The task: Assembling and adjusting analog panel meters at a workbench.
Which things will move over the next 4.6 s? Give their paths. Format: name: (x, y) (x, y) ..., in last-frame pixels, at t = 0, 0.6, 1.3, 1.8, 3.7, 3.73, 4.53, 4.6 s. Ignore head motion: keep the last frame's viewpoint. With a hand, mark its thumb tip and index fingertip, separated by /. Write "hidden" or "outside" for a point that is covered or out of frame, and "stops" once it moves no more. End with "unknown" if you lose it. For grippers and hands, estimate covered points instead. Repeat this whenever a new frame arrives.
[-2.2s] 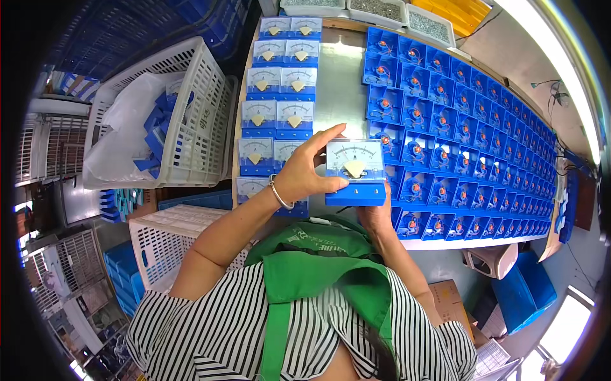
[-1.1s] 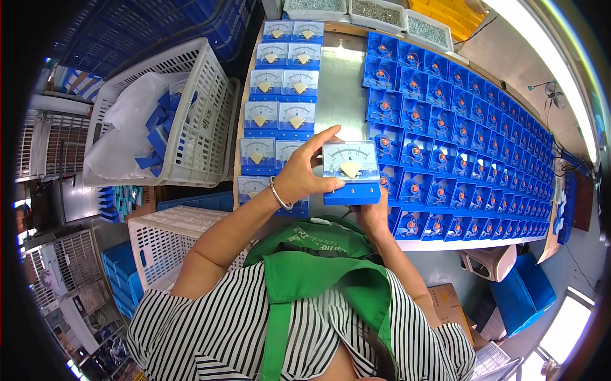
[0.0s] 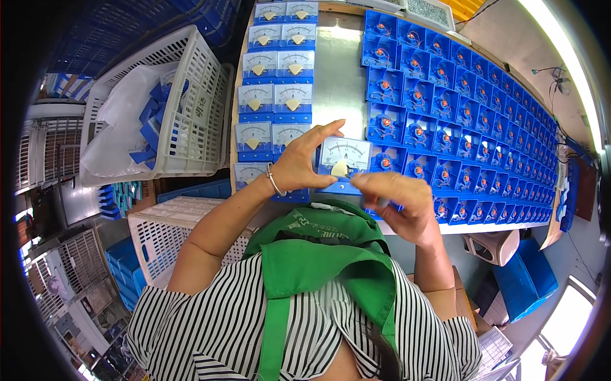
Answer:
blue analog panel meter: (344, 165) (342, 166) (338, 165) (340, 163) (345, 19) stops
blue analog panel meter: (294, 193) (294, 193) (294, 193) (294, 193) (297, 162) (300, 155) (334, 148) (334, 148)
red-handled screwdriver: (374, 194) (379, 175) (383, 173) (390, 169) (375, 99) (377, 110) (347, 186) (347, 186)
left hand: (334, 182)/(343, 122) (332, 184)/(338, 124) (329, 182)/(331, 122) (328, 180)/(328, 122) (300, 185)/(293, 144) (304, 179)/(297, 134) (336, 164)/(330, 103) (336, 164)/(329, 103)
right hand: (371, 196)/(364, 177) (360, 177)/(381, 163) (373, 175)/(381, 160) (390, 163)/(386, 161) (354, 94)/(351, 89) (353, 108)/(350, 104) (343, 159)/(339, 150) (343, 161)/(338, 150)

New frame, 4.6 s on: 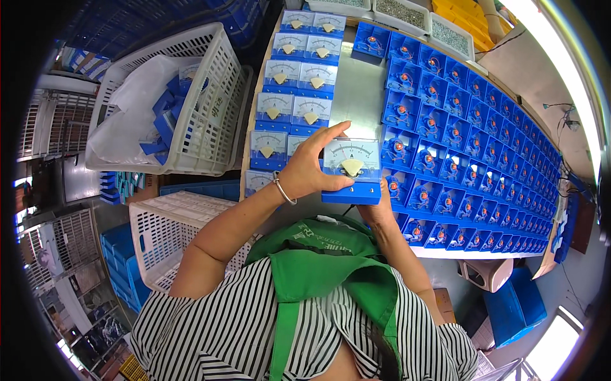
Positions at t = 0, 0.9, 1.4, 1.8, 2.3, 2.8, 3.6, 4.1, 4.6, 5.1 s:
blue analog panel meter: (351, 171) (347, 170) (357, 106) (368, 65) stops
blue analog panel meter: (299, 149) (299, 149) (299, 149) (299, 149) (353, 157) (353, 164) (344, 156) (346, 170) (341, 172) (340, 171)
red-handled screwdriver: (355, 206) (355, 206) (381, 124) (374, 157) (363, 201) (354, 202) (377, 179) (391, 169) (371, 201) (371, 187)
left hand: (348, 184)/(348, 124) (344, 184)/(344, 126) (325, 161)/(320, 115) (300, 179)/(312, 142) (346, 172)/(351, 116) (346, 179)/(349, 118) (339, 174)/(340, 117) (339, 184)/(346, 129) (334, 187)/(344, 135) (334, 188)/(343, 135)
right hand: (354, 180)/(351, 170) (351, 180)/(348, 178) (361, 118)/(365, 125) (358, 80)/(361, 76) (357, 169)/(353, 170) (356, 170)/(353, 167) (361, 172)/(358, 169) (386, 168)/(392, 152) (362, 207)/(354, 182) (349, 187)/(367, 175)

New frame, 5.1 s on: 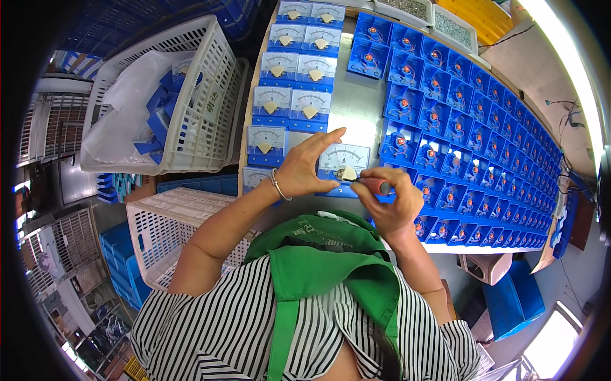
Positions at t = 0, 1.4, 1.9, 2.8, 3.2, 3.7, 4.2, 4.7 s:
blue analog panel meter: (343, 170) (338, 170) (359, 115) (369, 93) stops
blue analog panel meter: (309, 110) (309, 110) (309, 110) (356, 155) (357, 160) (357, 156) (342, 150) (348, 166)
red-handled screwdriver: (374, 186) (397, 182) (373, 130) (358, 197) (353, 199) (373, 181) (393, 163) (392, 169)
left hand: (335, 185)/(345, 130) (331, 185)/(338, 132) (316, 142)/(319, 99) (350, 170)/(357, 108) (351, 176)/(356, 113) (352, 172)/(354, 110) (341, 168)/(344, 110) (344, 180)/(352, 123)
right hand: (352, 185)/(370, 173) (392, 179)/(394, 169) (357, 129)/(361, 133) (357, 165)/(354, 162) (358, 167)/(355, 162) (364, 167)/(358, 170) (382, 164)/(382, 152) (385, 174)/(394, 155)

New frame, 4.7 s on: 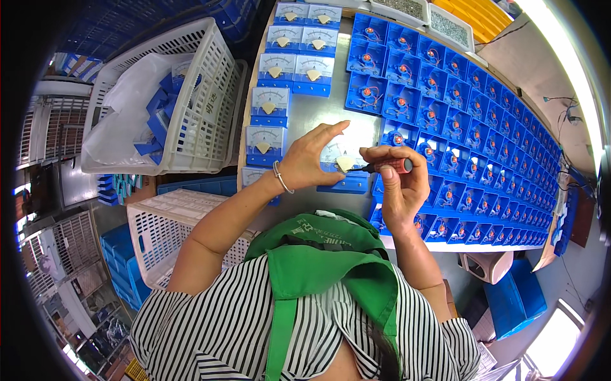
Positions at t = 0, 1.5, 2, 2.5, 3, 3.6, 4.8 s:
blue analog panel meter: (345, 164) (338, 164) (336, 163) (334, 162) (335, 170) (349, 143) (366, 128)
blue analog panel meter: (313, 74) (313, 74) (313, 74) (313, 74) (313, 74) (313, 74) (357, 163)
red-handled screwdriver: (389, 166) (370, 178) (365, 194) (376, 177) (389, 181) (364, 159) (354, 203)
right hand: (382, 170)/(391, 151) (347, 179)/(371, 168) (353, 202)/(351, 188) (367, 180)/(374, 167) (384, 179)/(389, 168) (350, 156)/(355, 161) (360, 169)/(354, 172)

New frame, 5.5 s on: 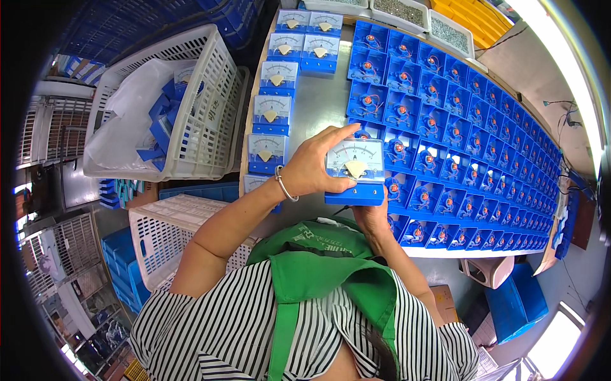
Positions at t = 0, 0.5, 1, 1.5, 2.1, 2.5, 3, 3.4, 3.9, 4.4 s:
blue analog panel meter: (355, 171) (343, 173) (350, 183) (345, 179) (340, 180) (342, 180) (336, 181) (353, 190) (358, 183) (358, 190)
blue analog panel meter: (320, 53) (320, 53) (320, 53) (320, 53) (320, 53) (320, 53) (320, 53) (320, 53) (320, 53) (357, 148)
red-handled screwdriver: (349, 208) (400, 181) (385, 185) (365, 201) (361, 207) (383, 193) (405, 191) (350, 191) (362, 188) (362, 199)
left hand: (349, 187)/(357, 126) (340, 184)/(349, 136) (344, 195)/(361, 145) (339, 193)/(355, 143) (337, 193)/(351, 143) (338, 194)/(351, 142) (330, 195)/(342, 146) (320, 182)/(334, 150) (311, 61)/(320, 36) (346, 163)/(355, 108)
right hand: (359, 180)/(355, 179) (391, 179)/(393, 164) (378, 190)/(382, 169) (353, 208)/(358, 189) (357, 212)/(355, 199) (372, 197)/(380, 182) (408, 187)/(408, 175) (341, 191)/(349, 192) (351, 186)/(354, 176) (357, 167)/(354, 170)

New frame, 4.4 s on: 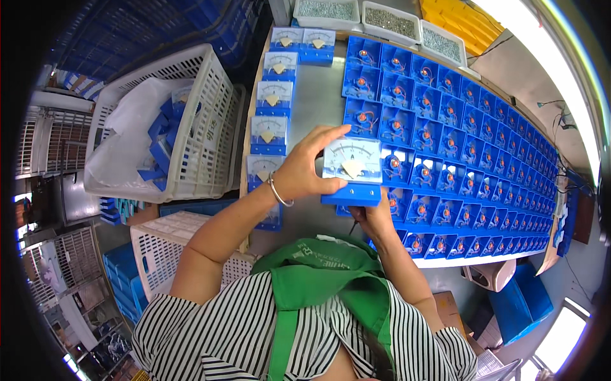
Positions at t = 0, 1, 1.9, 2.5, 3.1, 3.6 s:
blue analog panel meter: (351, 171) (355, 196) (347, 198) (344, 201) (345, 218) (358, 257)
red-handled screwdriver: (359, 217) (351, 228) (391, 203) (370, 223) (372, 241) (399, 259)
left hand: (341, 185)/(348, 129) (346, 209)/(349, 151) (339, 209)/(347, 160) (335, 213)/(345, 166) (335, 224)/(345, 177) (347, 256)/(353, 209)
right hand: (353, 186)/(350, 189) (364, 199)/(356, 202) (383, 203)/(393, 187) (351, 228)/(359, 211) (358, 249)/(361, 236) (390, 260)/(398, 249)

